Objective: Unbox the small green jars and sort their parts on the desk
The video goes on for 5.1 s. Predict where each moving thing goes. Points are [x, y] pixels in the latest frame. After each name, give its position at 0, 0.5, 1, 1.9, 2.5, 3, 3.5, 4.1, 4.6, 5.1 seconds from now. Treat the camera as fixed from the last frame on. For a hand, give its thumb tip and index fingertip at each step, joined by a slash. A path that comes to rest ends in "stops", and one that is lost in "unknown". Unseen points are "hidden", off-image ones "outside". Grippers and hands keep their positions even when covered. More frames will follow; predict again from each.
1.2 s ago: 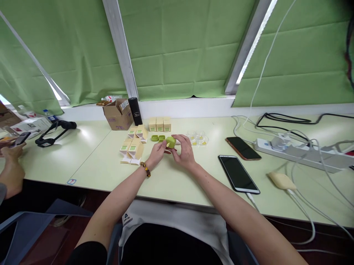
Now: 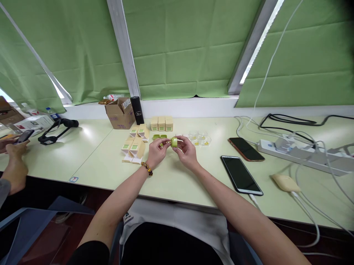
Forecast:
small green jar: [174, 142] [173, 143] [173, 145] [172, 144] [173, 146] [173, 144] [173, 144] [161, 135] [156, 134] [155, 135]
left hand: [170, 142]/[170, 141] [169, 143]/[169, 144] [171, 143]/[169, 133] [172, 147]/[172, 140] [172, 148]/[175, 142] [172, 147]/[174, 140] [171, 146]/[173, 139] [161, 139]/[159, 131] [154, 132]/[154, 137] [153, 133]/[153, 137]
right hand: [173, 147]/[176, 138] [172, 148]/[174, 139] [174, 148]/[172, 140] [177, 145]/[173, 144] [178, 145]/[174, 146] [177, 145]/[175, 149] [175, 146]/[174, 150] [179, 141]/[176, 143] [174, 141]/[171, 143] [172, 156]/[171, 157]

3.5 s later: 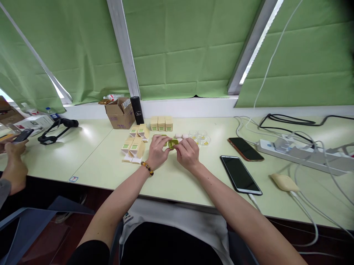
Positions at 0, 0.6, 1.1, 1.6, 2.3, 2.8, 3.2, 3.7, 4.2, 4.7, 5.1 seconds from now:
small green jar: [173, 144] [160, 135] [155, 134] [155, 135] [156, 142] stops
left hand: [171, 146]/[172, 139] [161, 139]/[158, 131] [154, 132]/[154, 137] [152, 133]/[153, 137] [153, 144]/[153, 148] [154, 145]/[155, 144] [156, 143]/[156, 140] [159, 142]/[161, 141] stops
right hand: [175, 146]/[174, 149] [179, 141]/[176, 143] [174, 141]/[171, 143] [172, 156]/[170, 157] [172, 155]/[170, 157] [172, 155]/[169, 156] [172, 154]/[169, 154] [174, 142]/[173, 143] stops

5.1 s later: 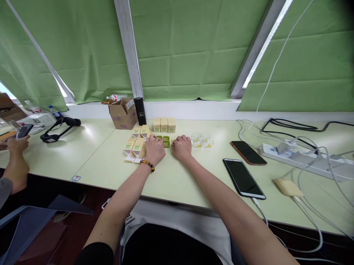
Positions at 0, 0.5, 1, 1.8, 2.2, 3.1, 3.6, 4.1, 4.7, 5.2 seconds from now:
small cream carton with green label: [171, 126] [171, 126] [171, 126] [173, 127] [177, 131] [176, 150] [172, 151] [173, 152] [173, 147] [173, 149]
left hand: [163, 144]/[164, 144] [164, 144]/[165, 144] [165, 135]/[166, 131] [171, 130]/[174, 125] [175, 128]/[172, 123] [169, 148]/[167, 142] [167, 154]/[167, 151] [169, 153]/[167, 145] [175, 152]/[168, 141] [174, 154]/[174, 144]
right hand: [176, 145]/[173, 145] [180, 150]/[178, 149] [175, 157]/[173, 157] [175, 157]/[173, 155] [181, 148]/[179, 148] [180, 151]/[175, 146] [181, 155]/[178, 146] [184, 153]/[182, 148] [184, 145]/[184, 144] [178, 152]/[178, 141]

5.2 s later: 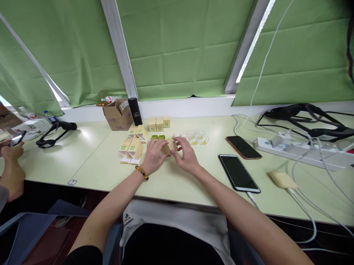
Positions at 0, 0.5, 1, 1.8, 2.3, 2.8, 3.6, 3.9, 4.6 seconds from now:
small cream carton with green label: [167, 148] [170, 148] [170, 147] [169, 145] [169, 148] [165, 144] [159, 135] [165, 142] [176, 135]
small green jar: hidden hidden hidden hidden hidden [177, 143] [172, 155] stops
clear plastic jar shell: hidden hidden hidden hidden hidden [176, 143] [173, 157] stops
left hand: [169, 153]/[168, 143] [168, 153]/[172, 146] [168, 153]/[165, 140] [167, 152]/[168, 138] [167, 153]/[175, 143] [162, 149]/[169, 137] [154, 138]/[158, 135] [159, 142]/[166, 139] [173, 146]/[170, 130]
right hand: [172, 150]/[172, 140] [175, 154]/[171, 139] [180, 142]/[186, 132] [180, 146]/[173, 142] [173, 149]/[174, 150] [181, 139]/[183, 142] [174, 149]/[173, 149] [174, 145]/[171, 145] [181, 138]/[179, 138]

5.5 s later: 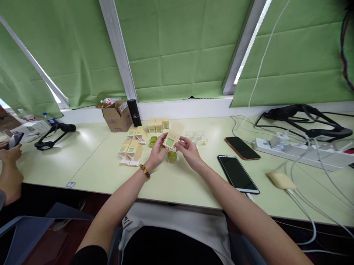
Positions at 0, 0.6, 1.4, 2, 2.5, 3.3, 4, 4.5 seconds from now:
small cream carton with green label: [174, 137] [173, 137] [174, 138] [174, 138] [178, 140] [172, 143] [188, 112] [189, 116]
left hand: [170, 146]/[168, 134] [171, 151]/[168, 135] [169, 145]/[167, 135] [169, 144]/[166, 138] [170, 145]/[167, 140] [167, 146]/[165, 146] [160, 137]/[159, 136] [163, 140]/[163, 140]
right hand: [175, 143]/[175, 138] [175, 144]/[174, 140] [178, 140]/[175, 141] [178, 141]/[175, 138] [178, 142]/[179, 139] [179, 144]/[179, 140] [194, 116]/[196, 113] unknown

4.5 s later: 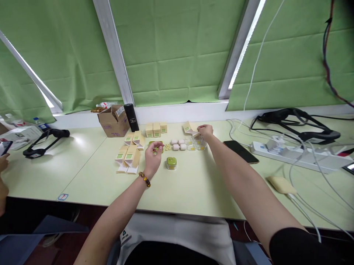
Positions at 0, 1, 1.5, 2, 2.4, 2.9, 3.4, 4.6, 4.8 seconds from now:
small cream carton with green label: [188, 121] [192, 133] stops
small green jar: [171, 162] [172, 162] [168, 149] [170, 150] [169, 154] [171, 152] [170, 151] [157, 147] [158, 147]
clear plastic jar shell: [171, 165] [172, 165] [171, 149] [171, 152] [170, 154] [171, 155] [171, 154] [176, 151] [177, 150]
left hand: [163, 146]/[162, 145] [173, 169]/[172, 156] [171, 152]/[167, 145] [170, 156]/[168, 142] [167, 154]/[166, 145] [173, 158]/[170, 145] [171, 153]/[169, 146] [153, 140]/[153, 145] [156, 142]/[155, 146]

